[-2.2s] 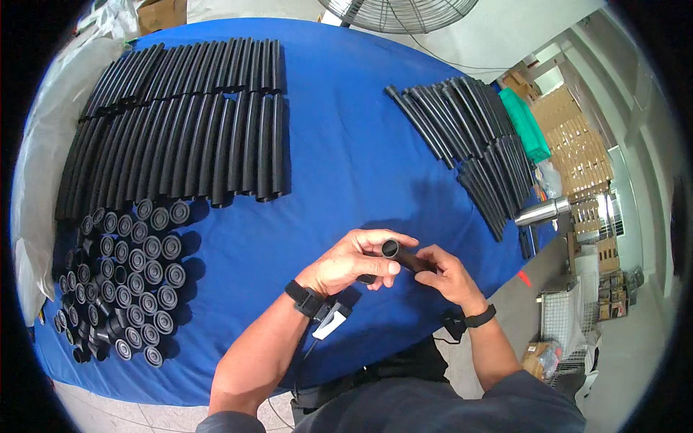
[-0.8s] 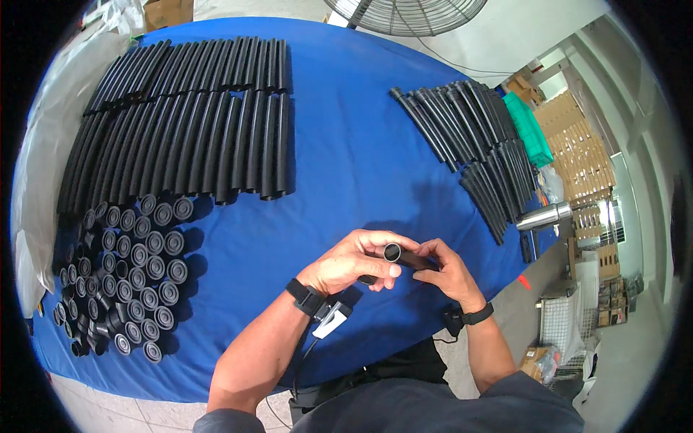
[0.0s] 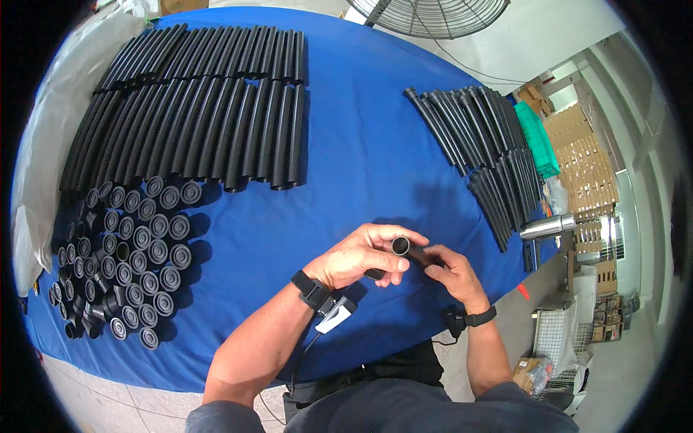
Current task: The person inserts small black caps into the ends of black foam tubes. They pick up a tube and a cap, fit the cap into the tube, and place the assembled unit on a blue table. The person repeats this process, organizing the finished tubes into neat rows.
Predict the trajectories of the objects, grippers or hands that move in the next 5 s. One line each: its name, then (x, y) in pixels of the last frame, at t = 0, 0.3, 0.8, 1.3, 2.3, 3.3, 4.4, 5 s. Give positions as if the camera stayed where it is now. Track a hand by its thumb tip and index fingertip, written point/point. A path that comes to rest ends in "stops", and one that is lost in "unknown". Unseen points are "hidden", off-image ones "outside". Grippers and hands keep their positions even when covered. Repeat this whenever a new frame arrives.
black tube: (418, 255) (428, 244) (414, 250) (416, 251) (416, 251) (368, 269) (359, 262) (361, 269)
small black cap: (375, 273) (380, 254) (378, 232) (383, 223) (389, 220) (339, 202) (333, 206) (331, 215)
left hand: (408, 266)/(423, 243) (392, 239)/(411, 215) (367, 199)/(382, 215) (373, 207)/(395, 202) (374, 205)/(397, 199) (323, 171)/(343, 187) (322, 177)/(340, 201) (313, 173)/(339, 204)
right hand: (423, 274)/(422, 252) (424, 267)/(419, 259) (417, 259)/(408, 266) (415, 259)/(409, 265) (416, 259)/(409, 265) (386, 289)/(360, 290) (365, 293)/(367, 280) (371, 312)/(370, 286)

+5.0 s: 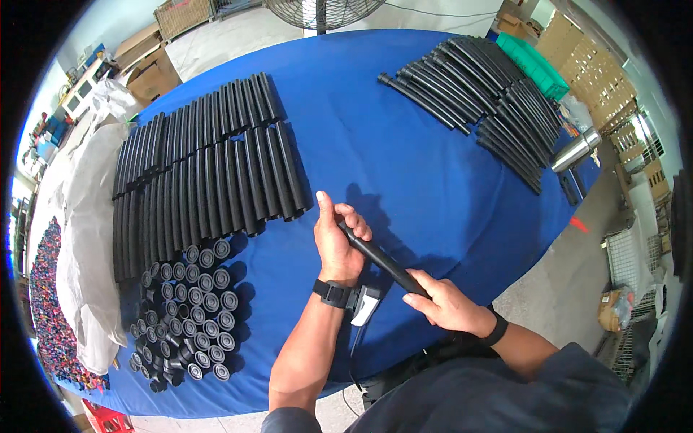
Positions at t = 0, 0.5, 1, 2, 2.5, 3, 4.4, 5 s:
black tube: (386, 263) (382, 263) (396, 278) (415, 247) (421, 255) stops
small black cap: (342, 225) (333, 225) (335, 229) (367, 208) (372, 210) (375, 206) (370, 208) (368, 205)
left hand: (314, 195)/(346, 213) (309, 195)/(338, 214) (318, 194)/(341, 205) (385, 197)/(383, 205) (392, 199)/(391, 207) (390, 196)/(389, 205) stops
right hand: (408, 300)/(403, 276) (403, 298)/(403, 273) (419, 295)/(400, 305) (447, 274)/(443, 270) (448, 270)/(441, 271) (448, 265)/(435, 273) (451, 264)/(439, 268) (452, 257)/(439, 262)

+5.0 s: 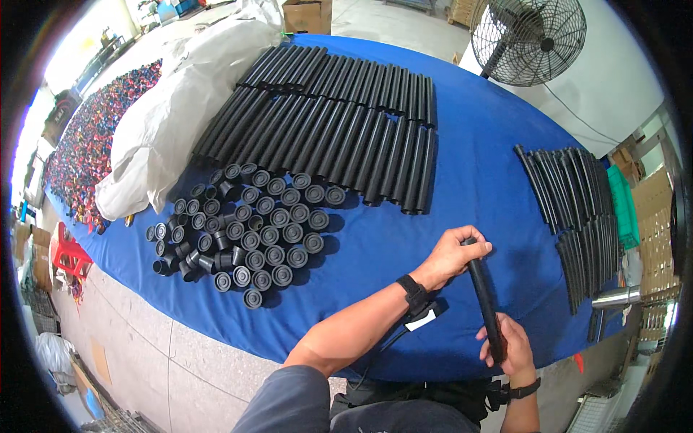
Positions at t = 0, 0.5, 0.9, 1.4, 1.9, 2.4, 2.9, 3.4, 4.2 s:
black tube: (486, 300) (488, 302) (491, 298) (487, 299) (483, 303) (584, 265) (580, 262) (579, 259) hidden
small black cap: (469, 241) (473, 246) (473, 242) (472, 246) (456, 246) (578, 234) (578, 235) (577, 231) hidden
left hand: (491, 245)/(485, 248) (495, 248)/(487, 251) (494, 243)/(489, 247) (493, 247)/(487, 251) (480, 249)/(475, 251) (469, 243)/(467, 241) (466, 245)/(457, 251) (464, 247)/(455, 252) (478, 251)/(469, 256)
right hand: (504, 319)/(489, 318) (494, 327)/(488, 322) (503, 324)/(491, 324) (500, 322)/(489, 324) (492, 322)/(479, 328) (583, 294)/(588, 290) (580, 281)/(586, 280) (578, 279)/(586, 277) (559, 239)/(554, 240)

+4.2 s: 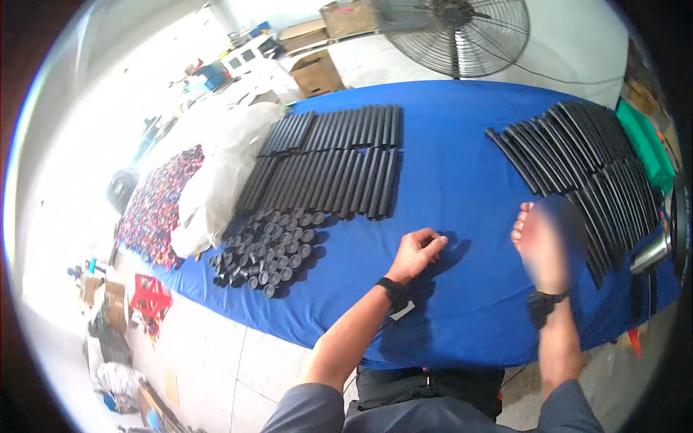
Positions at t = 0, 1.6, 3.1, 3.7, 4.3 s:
left hand: (443, 239)/(441, 246) (439, 232)/(438, 242) (260, 153)/(272, 155) (268, 155)/(279, 159) (281, 153)/(280, 153)

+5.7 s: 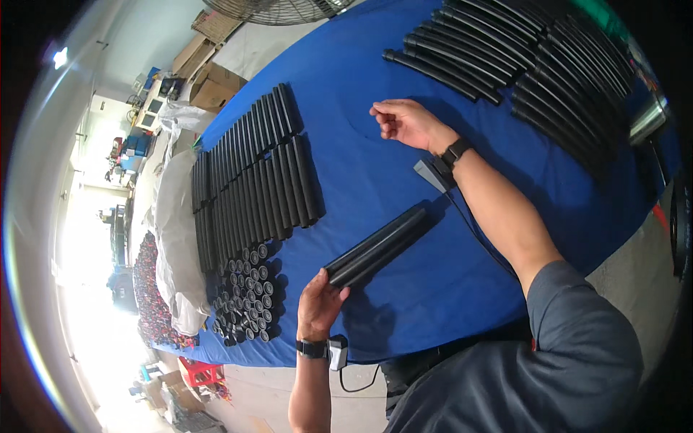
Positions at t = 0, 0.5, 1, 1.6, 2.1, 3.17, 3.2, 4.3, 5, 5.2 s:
bunch of three black tubes: (376, 248) (389, 237) (385, 242) stops
bunch of three black tubes: hidden hidden hidden (200, 241) (200, 241) (203, 237) (202, 238) (201, 215) (374, 200) (374, 202)
left hand: (318, 270)/(333, 266) (323, 241)/(333, 241) (329, 250)/(328, 239) (214, 262)/(220, 260) (199, 278)/(211, 275) (209, 265)/(215, 262) (208, 265)/(214, 263) (188, 260)/(193, 255) (317, 203)/(324, 203) (319, 206)/(330, 207)
right hand: (377, 104)/(376, 113) (361, 151)/(359, 160) (364, 206)/(367, 213) (369, 129)/(367, 141) (368, 133)/(369, 143) (371, 132)/(371, 141) (370, 132)/(370, 142) (366, 118)/(361, 130) (377, 147)/(371, 150) (377, 165)/(370, 165)

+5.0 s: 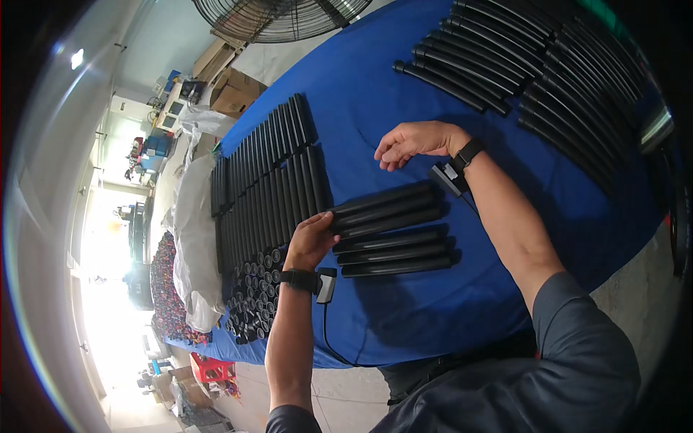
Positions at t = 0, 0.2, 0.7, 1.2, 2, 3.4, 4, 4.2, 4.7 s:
black tube: hidden hidden hidden hidden hidden (222, 235) (213, 235) (204, 223) (374, 184)
left hand: (328, 212)/(335, 212) (331, 215)/(341, 216) (332, 219)/(343, 215) (334, 226)/(342, 219) (405, 285)/(395, 232) (225, 253)/(224, 254) (224, 259)/(217, 254) (212, 253)/(204, 242) (332, 200)/(346, 181)
right hand: (384, 159)/(380, 161) (384, 177)/(380, 176) (391, 195)/(384, 193) (397, 193)/(392, 192) (395, 192)/(391, 190) (395, 178)/(393, 179) (390, 174)/(387, 175) (384, 174)/(382, 178) (395, 125)/(388, 135)

